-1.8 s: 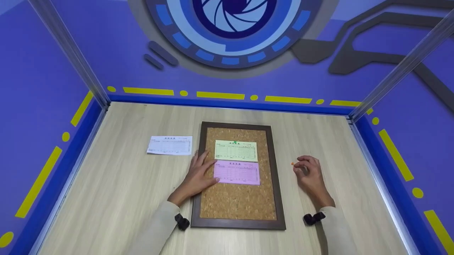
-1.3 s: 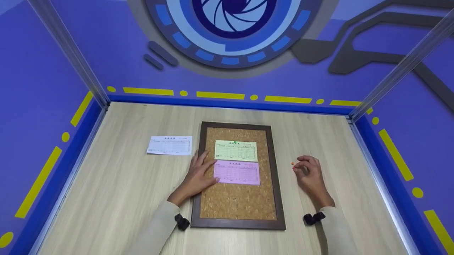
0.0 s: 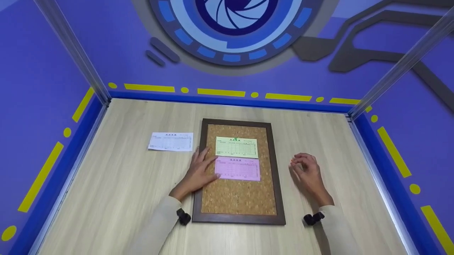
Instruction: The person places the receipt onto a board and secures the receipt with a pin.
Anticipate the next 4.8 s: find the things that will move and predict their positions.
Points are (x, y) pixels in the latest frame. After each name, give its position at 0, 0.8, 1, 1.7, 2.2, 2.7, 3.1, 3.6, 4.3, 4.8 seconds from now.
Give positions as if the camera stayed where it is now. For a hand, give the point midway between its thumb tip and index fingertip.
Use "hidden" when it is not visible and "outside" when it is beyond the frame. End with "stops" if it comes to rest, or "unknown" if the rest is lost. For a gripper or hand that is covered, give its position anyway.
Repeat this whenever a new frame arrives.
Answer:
pinkish-red push pin: (292, 164) (282, 156) (279, 156) (268, 156) (263, 156) (259, 158) (253, 157) (245, 158) (241, 158) (239, 158)
right hand: (295, 167) (285, 161) (281, 161) (271, 161) (265, 162) (261, 162) (256, 162) (247, 163) (244, 161) (242, 161)

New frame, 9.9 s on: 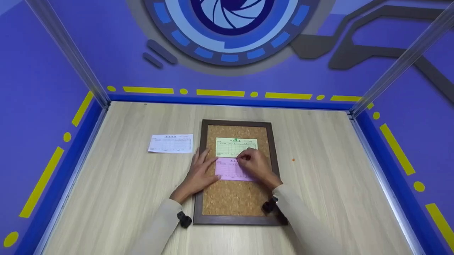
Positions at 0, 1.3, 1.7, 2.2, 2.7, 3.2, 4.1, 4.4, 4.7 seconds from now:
right hand: (240, 162) (240, 162) (240, 163) (241, 162) (247, 160) (253, 161) (262, 161) stops

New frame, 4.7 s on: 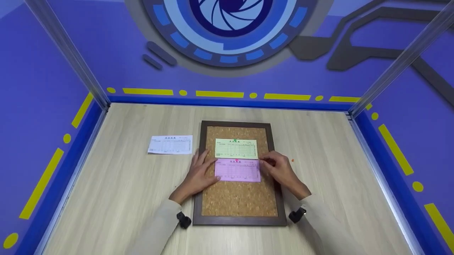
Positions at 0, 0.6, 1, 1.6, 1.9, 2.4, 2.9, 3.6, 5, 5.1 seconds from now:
left hand: (221, 171) (221, 171) (221, 171) (222, 171) (221, 171) (221, 170) (219, 167) (200, 149) (163, 143) (161, 143)
right hand: (262, 163) (265, 163) (269, 160) (273, 160) stops

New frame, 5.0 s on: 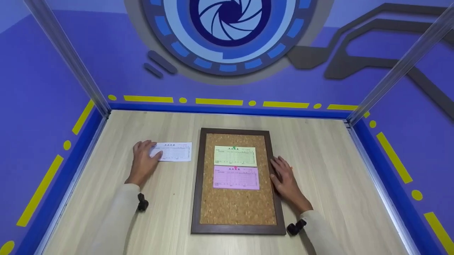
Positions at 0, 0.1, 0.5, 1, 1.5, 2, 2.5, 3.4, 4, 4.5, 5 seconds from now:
white receipt: (171, 152) (171, 152) (170, 152) (170, 153) (169, 155) (170, 156) (171, 154) (170, 157) (171, 157) (171, 161) (170, 161)

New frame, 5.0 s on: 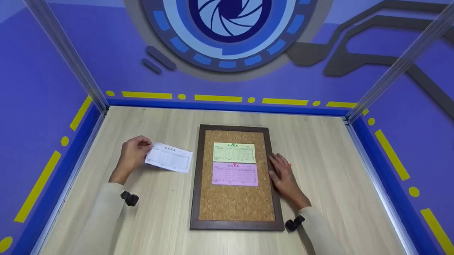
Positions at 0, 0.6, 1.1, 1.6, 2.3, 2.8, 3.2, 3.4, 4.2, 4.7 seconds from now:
white receipt: (170, 157) (170, 156) (171, 155) (172, 154) (176, 155) (180, 158) (182, 159) (183, 159) (189, 160) (193, 160)
left hand: (154, 148) (154, 148) (153, 147) (155, 147) (159, 148) (162, 150) (165, 151) (166, 152) (172, 153) (176, 153)

